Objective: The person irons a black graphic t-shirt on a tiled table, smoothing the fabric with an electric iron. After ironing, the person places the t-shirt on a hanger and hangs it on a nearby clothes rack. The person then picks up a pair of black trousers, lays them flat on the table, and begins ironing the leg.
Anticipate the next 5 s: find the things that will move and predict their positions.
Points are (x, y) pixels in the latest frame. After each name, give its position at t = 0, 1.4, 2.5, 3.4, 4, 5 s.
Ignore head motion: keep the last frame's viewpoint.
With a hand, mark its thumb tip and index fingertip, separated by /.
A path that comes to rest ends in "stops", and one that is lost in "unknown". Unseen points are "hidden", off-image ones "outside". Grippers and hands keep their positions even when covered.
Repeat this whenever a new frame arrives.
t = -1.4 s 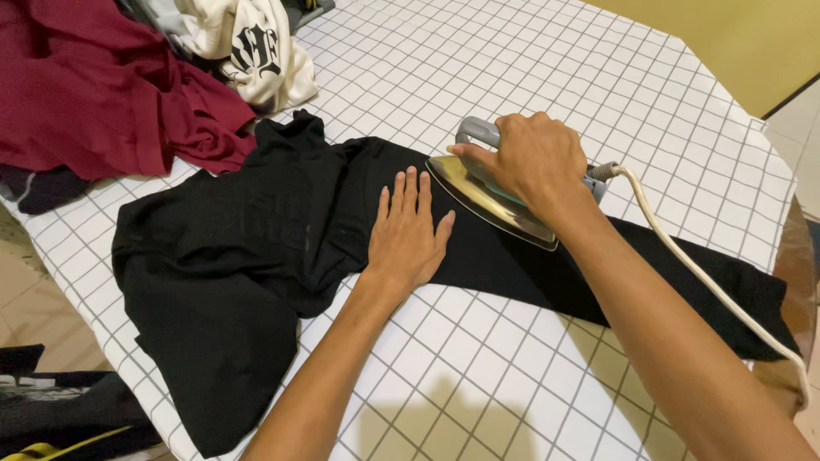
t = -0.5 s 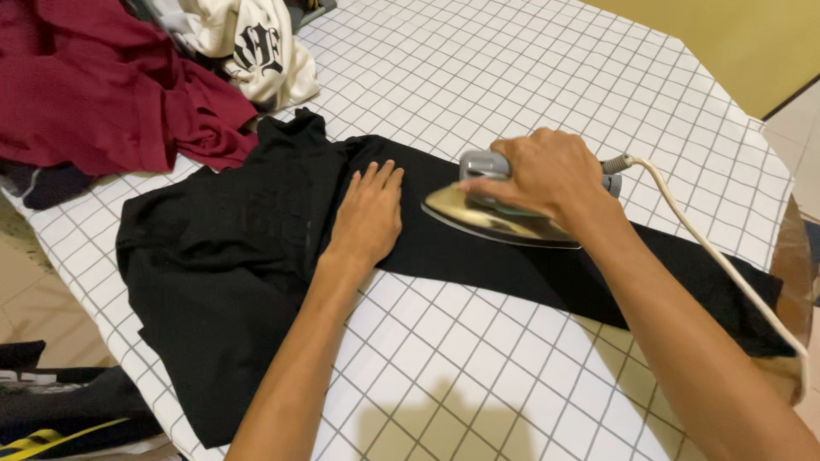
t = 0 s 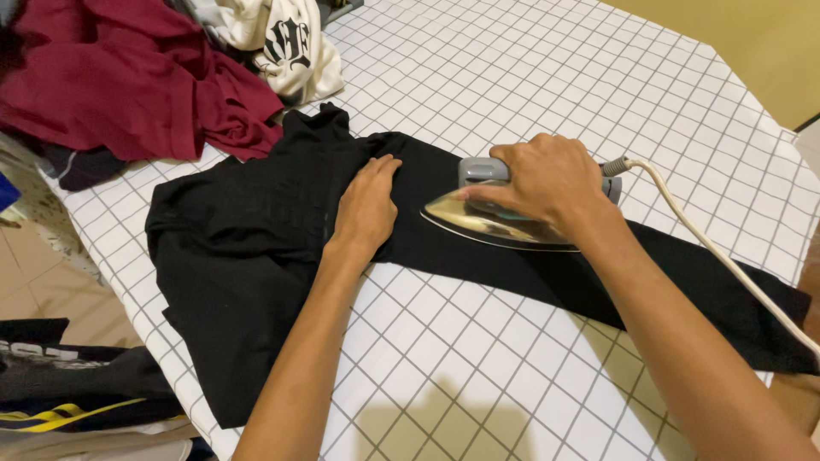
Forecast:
grey electric iron: (515, 205) (487, 229) (536, 229) (581, 234) (612, 239) (638, 247)
left hand: (379, 194)/(394, 161) (400, 189)/(393, 161) (466, 200)/(460, 174) (473, 212)/(464, 172) (474, 211)/(464, 174) unknown
right hand: (456, 200)/(499, 178) (431, 239)/(473, 202) (487, 232)/(528, 189) (534, 244)/(567, 216) (567, 247)/(595, 224) (570, 235)/(615, 223)

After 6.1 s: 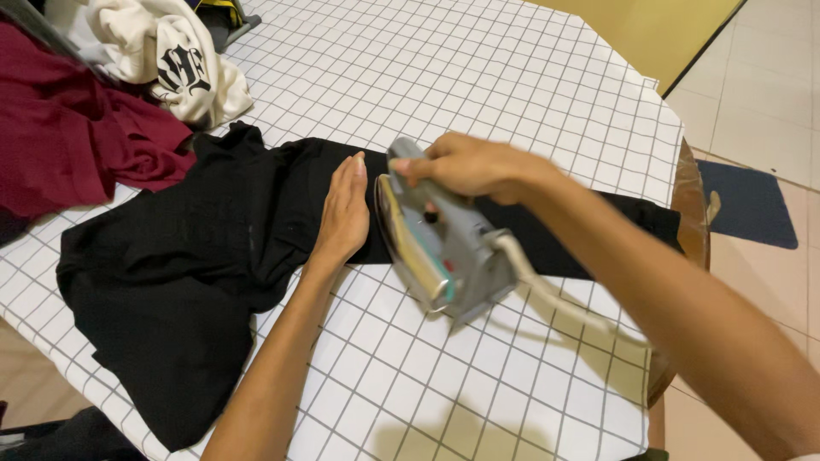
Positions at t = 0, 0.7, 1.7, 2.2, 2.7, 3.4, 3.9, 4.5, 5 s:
grey electric iron: (442, 241) (436, 239) (455, 218) (465, 222) (459, 198) (416, 189) (449, 199) (497, 209) (545, 197)
left hand: (357, 167)/(361, 154) (458, 195)/(393, 153) (466, 184)/(444, 133) (479, 203)/(478, 143) (448, 185)/(485, 133) (413, 164)/(437, 119) (460, 177)/(484, 137) (516, 196)/(540, 160) (565, 186)/(593, 156)
right hand: (396, 167)/(423, 200) (550, 198)/(560, 189) (555, 212)/(564, 197) (590, 223)/(605, 196) (605, 217)/(618, 206) (607, 219)/(621, 209) (612, 217)/(628, 211) (631, 216)/(646, 209) (646, 231)/(666, 216)

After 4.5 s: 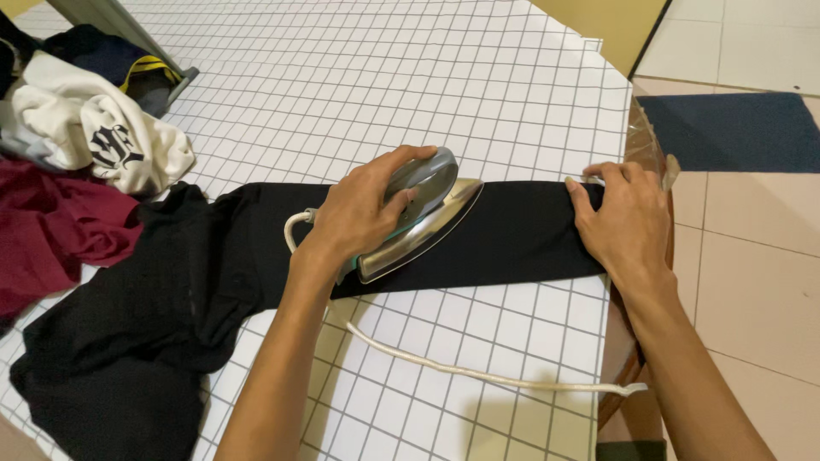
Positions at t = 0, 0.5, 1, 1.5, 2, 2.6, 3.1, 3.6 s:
grey electric iron: (400, 218) (449, 194) (476, 201) (487, 200) (493, 208) (498, 219) (507, 215) (499, 210)
left hand: (417, 200)/(434, 155) (468, 178)/(493, 138) (499, 183)/(526, 144) (506, 188)/(538, 151) (513, 200)/(544, 166) (516, 218)/(550, 184) (529, 204)/(562, 172) (525, 192)/(553, 157)
right hand: (568, 185)/(587, 173) (585, 200)/(607, 179) (603, 184)/(618, 176) (593, 208)/(622, 184) (602, 219)/(604, 206) (619, 220)/(610, 197) stops

